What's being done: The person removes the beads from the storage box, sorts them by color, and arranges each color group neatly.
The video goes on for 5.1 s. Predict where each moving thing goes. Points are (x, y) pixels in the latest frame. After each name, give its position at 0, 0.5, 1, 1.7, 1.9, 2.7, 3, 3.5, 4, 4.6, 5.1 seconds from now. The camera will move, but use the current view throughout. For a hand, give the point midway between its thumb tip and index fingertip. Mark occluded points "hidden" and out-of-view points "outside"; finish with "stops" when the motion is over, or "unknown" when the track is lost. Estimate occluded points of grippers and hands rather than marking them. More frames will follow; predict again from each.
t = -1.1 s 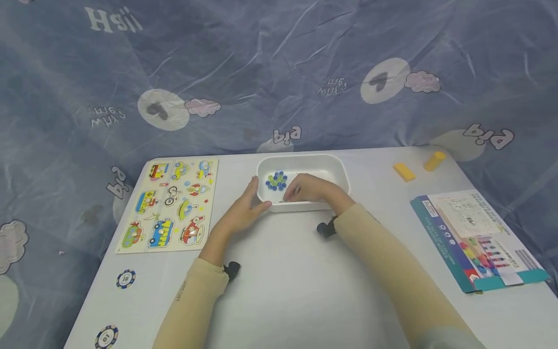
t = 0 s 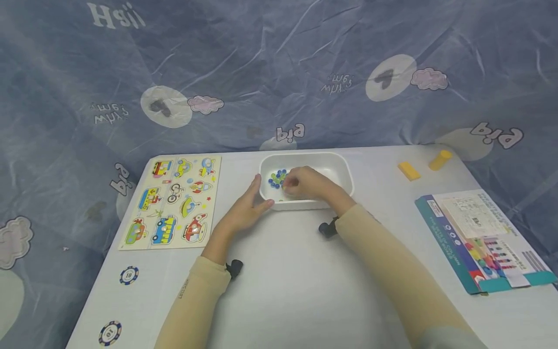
green glass bead: (284, 189) (289, 195) (280, 221) (270, 230) stops
green glass bead: hidden hidden hidden hidden hidden hidden hidden hidden (289, 199) (288, 189) (289, 180)
right hand: (291, 190) (294, 196) (286, 225) (275, 232) (275, 233) (280, 232) (299, 196) (300, 197) (297, 203) (294, 193) (294, 183)

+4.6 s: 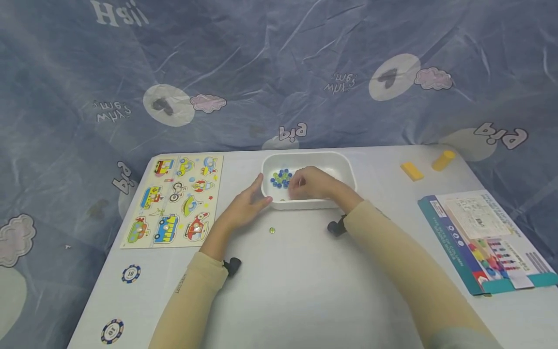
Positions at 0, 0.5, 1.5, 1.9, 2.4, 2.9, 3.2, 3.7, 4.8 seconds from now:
green glass bead: (290, 188) (291, 180) (283, 226) stops
right hand: (296, 193) (297, 182) (288, 232) (285, 230) (284, 230) (284, 228) (285, 230) (304, 190) (295, 202)

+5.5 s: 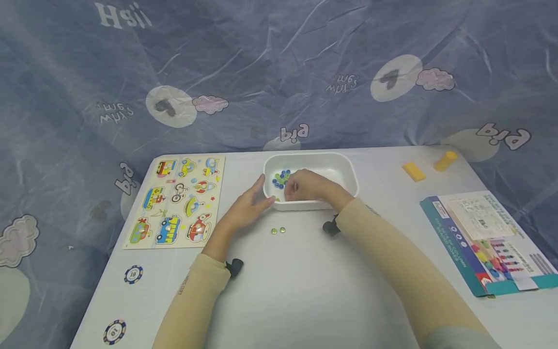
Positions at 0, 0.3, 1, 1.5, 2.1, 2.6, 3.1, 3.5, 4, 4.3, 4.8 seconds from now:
green glass bead: (286, 192) (287, 188) (297, 206) (297, 231) stops
right hand: (294, 199) (293, 191) (301, 209) (302, 234) (298, 231) (298, 231) (302, 220) (309, 192) (300, 198) (293, 199) (296, 203)

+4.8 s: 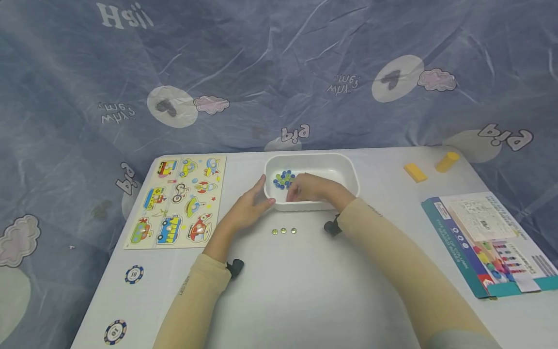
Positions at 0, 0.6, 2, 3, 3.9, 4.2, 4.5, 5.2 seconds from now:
green glass bead: (288, 200) (289, 190) (308, 221) (304, 230) stops
right hand: (297, 204) (296, 195) (314, 226) (310, 232) (317, 195) (315, 188) (308, 198) (288, 201)

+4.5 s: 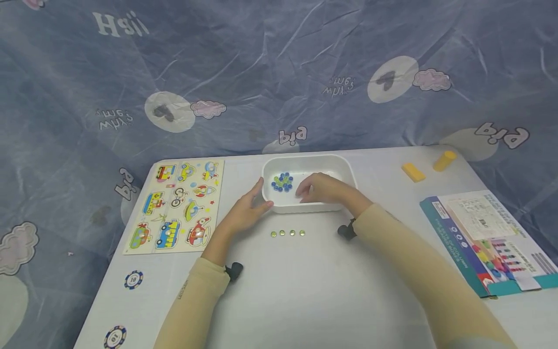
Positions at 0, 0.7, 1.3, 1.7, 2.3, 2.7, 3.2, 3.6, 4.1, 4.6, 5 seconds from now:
green glass bead: hidden (276, 201) (278, 195) (287, 189) (312, 221) (313, 232) stops
right hand: (306, 200) (286, 203) (285, 199) (293, 194) (319, 227) (318, 236) (317, 236) (318, 233) (318, 199) (309, 199) (295, 202)

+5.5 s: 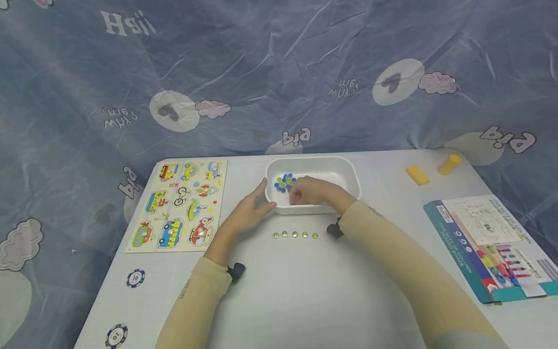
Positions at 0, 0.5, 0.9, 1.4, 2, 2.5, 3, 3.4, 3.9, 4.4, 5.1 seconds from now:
green glass bead: (291, 202) (293, 192) (313, 204) (327, 225) (326, 237) stops
green glass bead: hidden hidden hidden hidden hidden hidden hidden hidden hidden (281, 201) (288, 186)
right hand: (301, 207) (299, 194) (320, 209) (335, 229) (332, 239) (333, 232) (320, 196) (304, 202) (288, 206) (290, 205) (296, 193)

